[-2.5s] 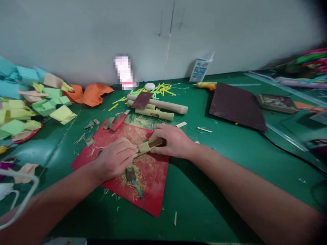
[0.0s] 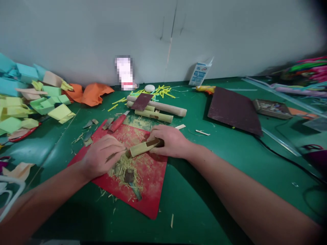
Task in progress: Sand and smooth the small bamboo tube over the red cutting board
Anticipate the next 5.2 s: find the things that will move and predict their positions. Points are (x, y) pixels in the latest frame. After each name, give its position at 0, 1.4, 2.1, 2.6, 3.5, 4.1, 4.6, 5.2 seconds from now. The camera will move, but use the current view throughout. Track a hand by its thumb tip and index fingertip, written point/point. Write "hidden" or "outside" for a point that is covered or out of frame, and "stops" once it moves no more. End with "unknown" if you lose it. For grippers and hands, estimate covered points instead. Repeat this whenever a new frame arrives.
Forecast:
short notched bamboo tube: (145, 147) (144, 151) (144, 151) (145, 151) (145, 152) (146, 154) stops
small folded sandpaper strip: (118, 154) (123, 151) (125, 151) (128, 148) (125, 150) (131, 154) stops
left hand: (123, 152)/(126, 152) (130, 146)/(133, 146) (133, 148)/(137, 146) (134, 149)/(138, 145) (130, 147)/(130, 149) (133, 155)/(133, 152) (137, 157)/(138, 151) (138, 158)/(138, 155)
right hand: (151, 149)/(150, 144) (144, 155)/(143, 148) (145, 155)/(143, 147) (147, 155)/(143, 148) (147, 155)/(143, 149) (147, 157)/(141, 150) (147, 157)/(143, 152) (147, 158)/(143, 153)

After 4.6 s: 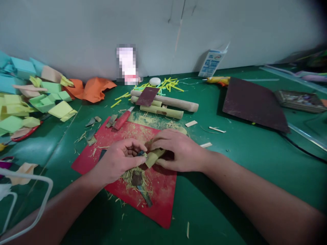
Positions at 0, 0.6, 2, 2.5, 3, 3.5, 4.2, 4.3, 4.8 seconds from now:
right hand: (156, 158)/(151, 152) (156, 159)/(151, 153) (152, 161)/(153, 152) stops

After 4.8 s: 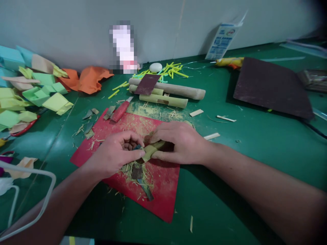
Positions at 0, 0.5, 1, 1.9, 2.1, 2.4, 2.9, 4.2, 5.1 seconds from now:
short notched bamboo tube: (153, 149) (153, 149) (154, 149) (154, 148) (152, 148) (152, 148) (154, 148) (155, 148) (153, 140)
small folded sandpaper strip: (138, 147) (142, 145) (140, 148) (144, 143) (140, 146) (138, 149) (144, 142) (137, 150) (132, 141)
left hand: (146, 152)/(142, 147) (150, 148)/(147, 147) (147, 150)/(144, 148) (148, 149)/(145, 146) (148, 149)/(145, 147) (147, 149)/(145, 148) (151, 147)/(147, 144) (144, 155)/(141, 152) (141, 143)/(136, 141)
right hand: (151, 155)/(152, 147) (152, 154)/(154, 146) (151, 154)/(154, 145) (150, 155)/(155, 146) (151, 155)/(153, 145) (151, 154)/(152, 145) (150, 155)/(153, 145) (154, 153)/(154, 144) (154, 143)/(156, 135)

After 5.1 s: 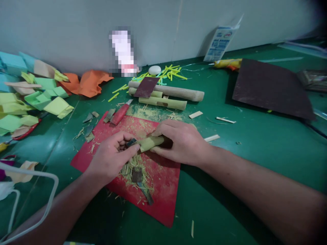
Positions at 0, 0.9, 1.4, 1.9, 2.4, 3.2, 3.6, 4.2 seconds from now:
small folded sandpaper strip: (131, 144) (130, 135) (129, 147) (129, 151) (124, 149) (131, 153) (132, 155) (135, 153)
left hand: (140, 146)/(135, 144) (141, 135)/(137, 136) (136, 144)/(138, 145) (140, 149)/(144, 147) (134, 145)/(137, 144) (141, 150)/(145, 151) (141, 151)/(145, 152) (143, 151)/(145, 153)

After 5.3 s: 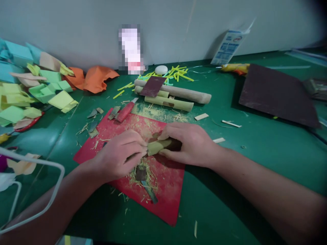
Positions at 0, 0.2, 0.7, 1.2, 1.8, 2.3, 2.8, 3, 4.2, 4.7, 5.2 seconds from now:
short notched bamboo tube: (160, 145) (162, 143) (160, 145) (161, 146) (160, 145) (165, 140) (159, 143) (161, 143) (161, 143) (163, 144) (162, 147)
small folded sandpaper strip: (134, 155) (142, 150) (136, 152) (137, 155) (136, 155) hidden hidden hidden (138, 144) (138, 150) (136, 152)
left hand: (147, 149)/(150, 153) (148, 150)/(151, 153) (148, 148)/(151, 153) (149, 149)/(152, 154) (148, 148)/(151, 152) (150, 153)/(153, 156) (148, 152)/(151, 155) (149, 151)/(151, 155) (147, 141)/(150, 142) (150, 147)/(154, 147) (150, 148)/(152, 153)

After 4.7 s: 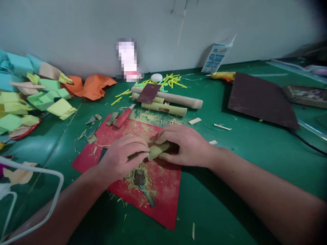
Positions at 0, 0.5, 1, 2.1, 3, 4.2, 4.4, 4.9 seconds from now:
short notched bamboo tube: (159, 149) (159, 151) (157, 148) (159, 142) (158, 142) (157, 143) (159, 144) (161, 142)
small folded sandpaper strip: (136, 155) (133, 157) (132, 153) (142, 150) (140, 154) (139, 155) (140, 158) (144, 152)
right hand: (161, 153)/(161, 147) (162, 154)/(160, 146) (159, 150)/(153, 142) (156, 149)/(152, 141) (156, 147)/(152, 142) (156, 150)/(153, 142) stops

